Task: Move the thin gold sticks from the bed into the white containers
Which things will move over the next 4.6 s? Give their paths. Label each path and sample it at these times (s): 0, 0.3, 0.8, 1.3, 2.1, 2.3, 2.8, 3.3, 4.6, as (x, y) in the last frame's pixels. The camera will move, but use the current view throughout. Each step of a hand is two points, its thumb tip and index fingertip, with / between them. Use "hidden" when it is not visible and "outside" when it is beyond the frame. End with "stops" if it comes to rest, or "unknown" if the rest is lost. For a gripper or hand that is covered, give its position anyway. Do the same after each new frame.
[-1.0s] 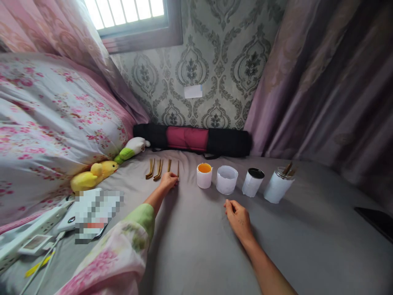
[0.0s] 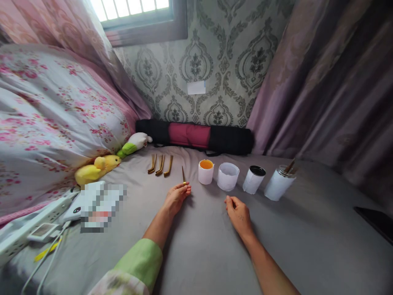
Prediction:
thin gold stick: (184, 176) (186, 180) (191, 186) (192, 184) (199, 180) (204, 179) (214, 185) (222, 188) (230, 198)
left hand: (189, 188)/(189, 184) (193, 192)/(193, 188) (200, 199)/(201, 195) (202, 201)/(204, 194) (202, 205)/(206, 199) (204, 207)/(209, 199) (206, 211)/(213, 204) (206, 214)/(213, 205) (207, 210)/(211, 207)
right hand: (228, 197)/(225, 203) (228, 198)/(225, 203) (228, 198)/(224, 203) (227, 198)/(224, 203) (227, 199)/(223, 203) (225, 200)/(222, 203) (222, 202)/(219, 201) (220, 205)/(217, 201) (224, 201)/(220, 201)

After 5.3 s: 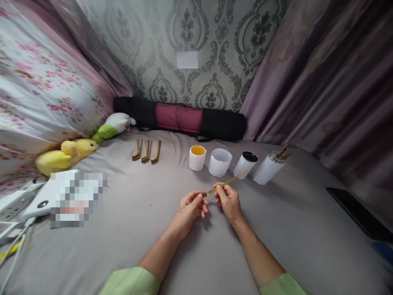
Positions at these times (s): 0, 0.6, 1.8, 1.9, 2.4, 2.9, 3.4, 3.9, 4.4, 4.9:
thin gold stick: (225, 184) (223, 184) (220, 191) (221, 191) (223, 191) (224, 192) (228, 194) (259, 191) (336, 156) (335, 144)
left hand: (202, 194)/(205, 193) (204, 197)/(207, 195) (204, 199)/(207, 197) (204, 200)/(207, 197) (204, 200)/(206, 197) (204, 200)/(206, 197) (204, 202)/(206, 199) (201, 200)/(203, 196) stops
right hand: (219, 186)/(214, 187) (220, 186)/(213, 190) (240, 181)/(230, 182) (243, 181)/(233, 181) (252, 181)/(243, 181) (256, 182)/(246, 183) (263, 186)/(252, 187) (315, 187)/(300, 187) outside outside

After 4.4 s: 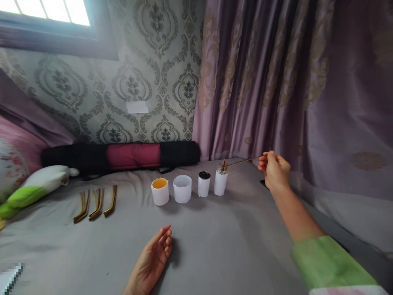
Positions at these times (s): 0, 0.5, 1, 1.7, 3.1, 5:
thin gold stick: (241, 161) (240, 154) (234, 158) (228, 164) (225, 170) hidden
right hand: (271, 150)/(265, 154) (263, 137)/(257, 142) (247, 142)/(243, 146) (232, 154)/(230, 157) (228, 162)/(225, 164) (229, 171)/(226, 173)

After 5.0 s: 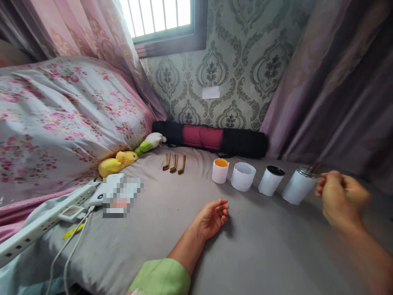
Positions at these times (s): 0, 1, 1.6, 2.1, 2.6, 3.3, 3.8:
left hand: (222, 201)/(226, 201) (225, 206)/(226, 203) (213, 189)/(214, 188) (200, 175)/(199, 175) unknown
right hand: (333, 175)/(324, 176) (251, 196)/(246, 204) stops

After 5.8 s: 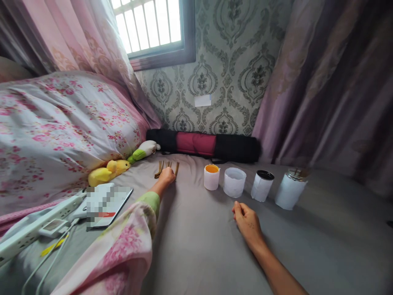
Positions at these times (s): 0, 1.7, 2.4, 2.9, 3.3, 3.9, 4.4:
thin gold stick: hidden (181, 172) (189, 178) (194, 184) (197, 186) (200, 184) (206, 179)

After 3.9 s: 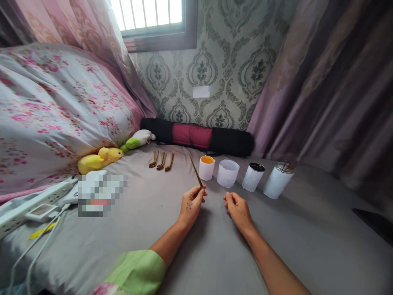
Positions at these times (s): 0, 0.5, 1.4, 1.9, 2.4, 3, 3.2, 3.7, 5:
thin gold stick: (196, 173) (202, 169) (222, 173) (225, 185) (226, 192) (229, 190) (229, 191) (230, 191) (231, 194)
left hand: (205, 191)/(207, 187) (209, 195)/(211, 190) (210, 201)/(216, 196) (210, 204)/(216, 199) (211, 207)/(217, 203) (211, 207)/(216, 206) (212, 207)/(216, 207) (214, 205)/(218, 206) (217, 208)/(219, 209)
right hand: (227, 193)/(224, 200) (228, 194)/(224, 198) (227, 195)/(223, 195) (227, 195)/(222, 193) (224, 197)/(221, 192) (225, 194)/(221, 195) (225, 194)/(222, 196) (226, 194)/(223, 195) (231, 193)/(226, 196)

